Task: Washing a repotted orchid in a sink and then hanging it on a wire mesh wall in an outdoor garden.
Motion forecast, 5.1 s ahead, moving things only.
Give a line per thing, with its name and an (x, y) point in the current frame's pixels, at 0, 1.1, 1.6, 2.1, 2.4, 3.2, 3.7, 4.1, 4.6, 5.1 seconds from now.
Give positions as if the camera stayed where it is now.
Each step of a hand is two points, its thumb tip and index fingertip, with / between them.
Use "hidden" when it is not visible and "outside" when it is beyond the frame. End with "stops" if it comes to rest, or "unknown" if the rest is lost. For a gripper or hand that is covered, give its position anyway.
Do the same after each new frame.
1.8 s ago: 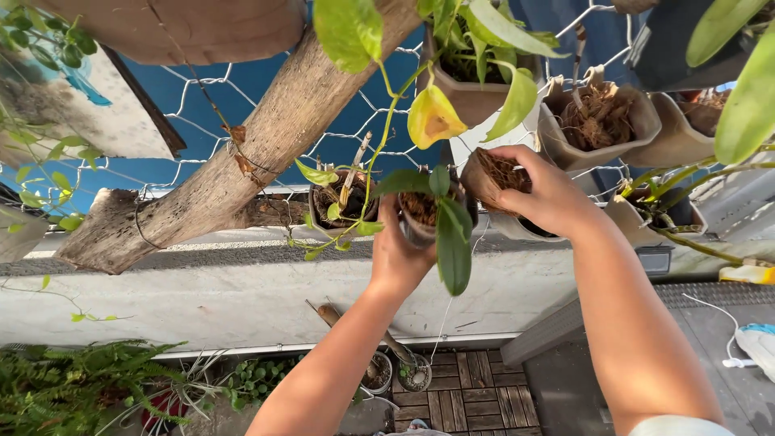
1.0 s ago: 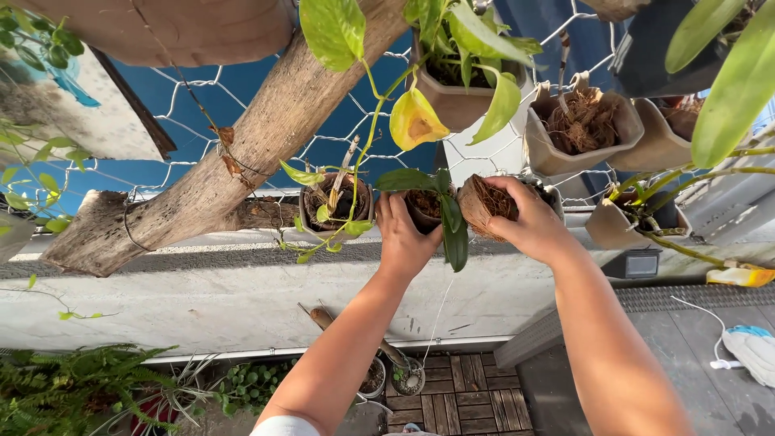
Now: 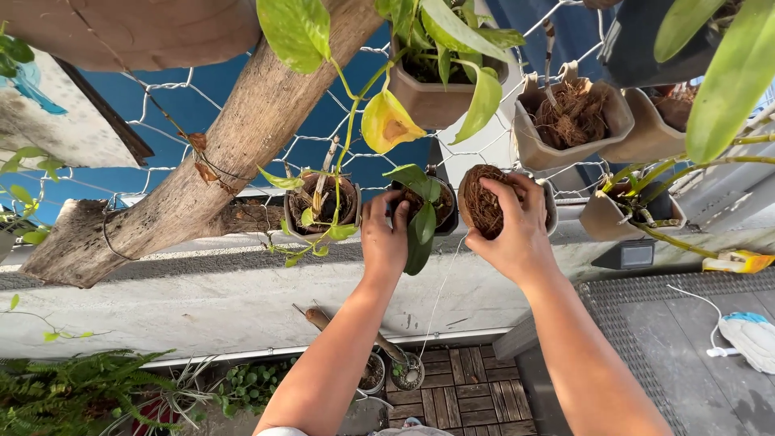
orchid in a small round pot: (420, 206) (421, 206) (429, 203) (427, 195) (398, 220) (386, 270) (404, 266) (412, 249) (407, 245) (404, 244)
brown coconut husk clump: (487, 201) (652, 287) (679, 368) (679, 378) (679, 386) stops
left hand: (402, 204)/(395, 194) (402, 224)/(404, 195) (430, 229)/(415, 189) (434, 212)/(407, 179) (403, 250)/(365, 216) (396, 301)/(359, 263) (411, 295)/(378, 256) (418, 277)/(382, 236) (415, 273)/(378, 235) (413, 276)/(384, 232)
right hand: (475, 235)/(484, 182) (644, 306)/(671, 272) (655, 367)/(707, 360) (631, 362)/(677, 353) (525, 294)/(519, 269) (410, 214)/(403, 206) (419, 218)/(414, 223) (411, 220)/(401, 205) (407, 231)/(405, 212) (411, 247)/(417, 228)

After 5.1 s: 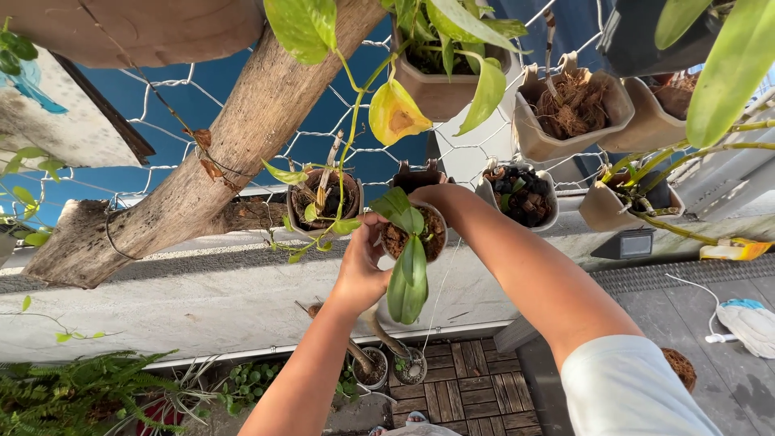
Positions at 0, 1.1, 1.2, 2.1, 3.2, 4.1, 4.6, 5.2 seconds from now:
orchid in a small round pot: (412, 235) (424, 261) (425, 261) (426, 253) (510, 245) (519, 244) (518, 242) (512, 249)
handful of black charcoal pieces: hidden hidden hidden (411, 183) (746, 263) (677, 192) (652, 198) (652, 198)
left hand: (422, 266)/(391, 223) (429, 286)/(406, 240) (431, 287)/(407, 243) (430, 283)/(404, 237) (509, 275)/(494, 226) (519, 273)/(502, 230) (521, 271)/(501, 225) (515, 278)/(494, 233)
right hand: (416, 239)/(421, 220) (390, 222)/(395, 212) (395, 227)/(394, 210) (408, 184)/(409, 185) (749, 235)/(749, 244) (719, 149)/(693, 159) (728, 157)/(706, 159) (684, 173)/(687, 157)

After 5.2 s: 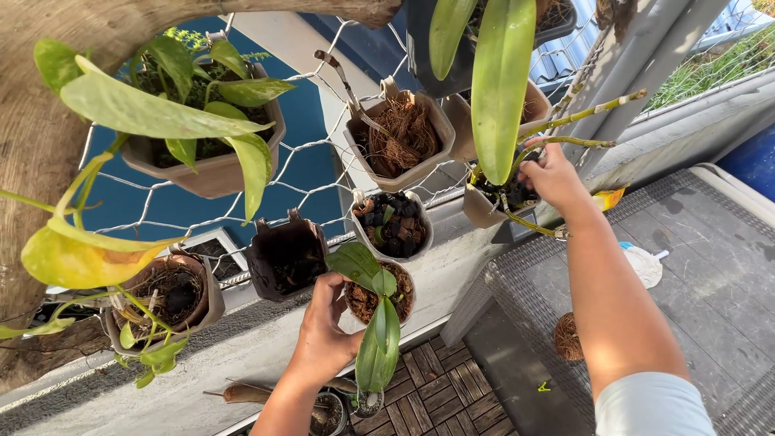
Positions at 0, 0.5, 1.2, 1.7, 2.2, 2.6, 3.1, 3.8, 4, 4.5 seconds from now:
orchid in a small round pot: (378, 293) (369, 291) (351, 286) (275, 257) (262, 255) (221, 274) (240, 277) (234, 287) (231, 284) (282, 258)
handful of black charcoal pieces: hidden hidden hidden hidden hidden hidden hidden hidden (279, 230) (356, 227)
left hand: (387, 326)/(357, 280) (379, 325)/(349, 278) (362, 321)/(325, 274) (283, 275)/(239, 259) (275, 273)/(220, 263) (236, 298)/(177, 291) (261, 303)/(204, 295) (250, 317)/(191, 307) (250, 311)/(189, 303) (295, 269)/(255, 265)
right hand: (525, 165)/(525, 148) (519, 184)/(519, 179) (504, 196)/(513, 189) (531, 199)/(536, 195) (330, 271)/(319, 254) (269, 279)/(267, 280) (273, 277)/(275, 280) (265, 262)/(262, 256) (268, 255)/(265, 245) (343, 229)/(334, 220)

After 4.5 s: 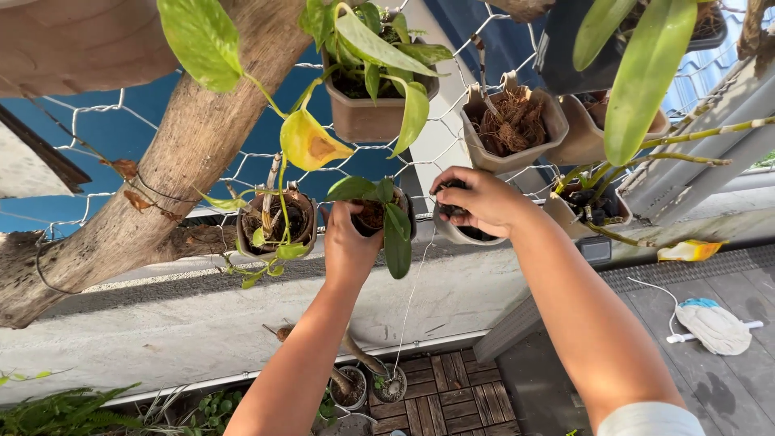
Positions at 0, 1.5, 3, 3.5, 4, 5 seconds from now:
handful of black charcoal pieces: (452, 199) (688, 201) (603, 199) (607, 203) (607, 203) hidden
left hand: (388, 225)/(358, 212) (476, 301)/(475, 283) (574, 203)/(584, 182) (579, 210)/(582, 185) (542, 334)/(549, 332) outside
right hand: (440, 198)/(433, 189) (679, 189)/(683, 186) (611, 199)/(607, 183) (625, 203)/(633, 180) outside unknown

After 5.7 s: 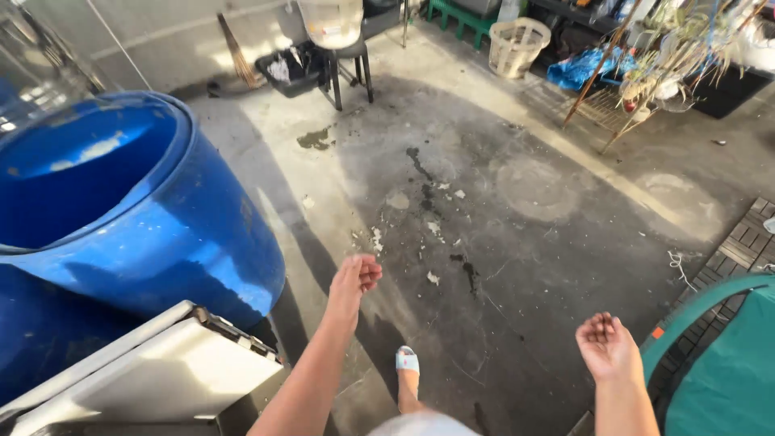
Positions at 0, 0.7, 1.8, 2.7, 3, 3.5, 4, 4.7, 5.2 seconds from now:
left hand: (355, 258)/(372, 261) (355, 44)/(362, 48) outside outside outside outside outside outside outside
right hand: (614, 315)/(607, 315) (466, 63)/(464, 65) outside outside outside outside outside outside outside

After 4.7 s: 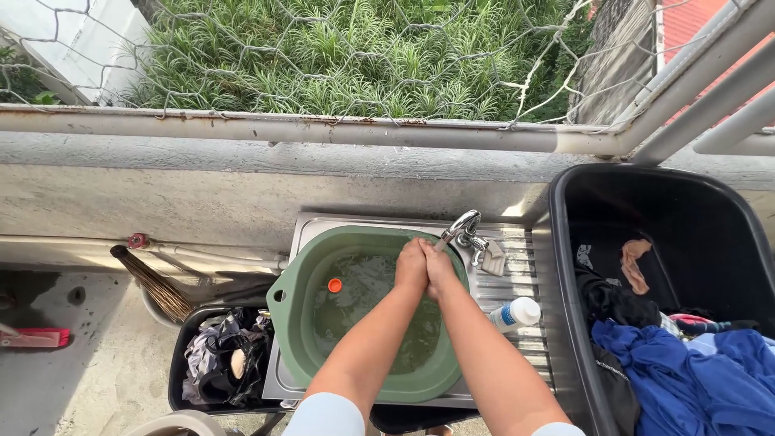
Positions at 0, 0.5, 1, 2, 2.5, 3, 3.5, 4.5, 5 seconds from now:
chrome tap handle: (478, 246) (478, 246) (478, 246) (478, 246) (476, 230) (477, 251) (477, 251) hidden hidden
left hand: (427, 242)/(426, 250) (425, 231)/(439, 246) (443, 244)/(439, 257) (433, 256)/(448, 244) (417, 279)/(418, 270) (377, 325)/(382, 318) outside unknown
right hand: (424, 252)/(433, 247) (429, 246)/(436, 245) (432, 265)/(437, 267) (433, 268)/(453, 265) (472, 224)/(483, 226) (411, 308)/(408, 306) outside/(288, 423) unknown

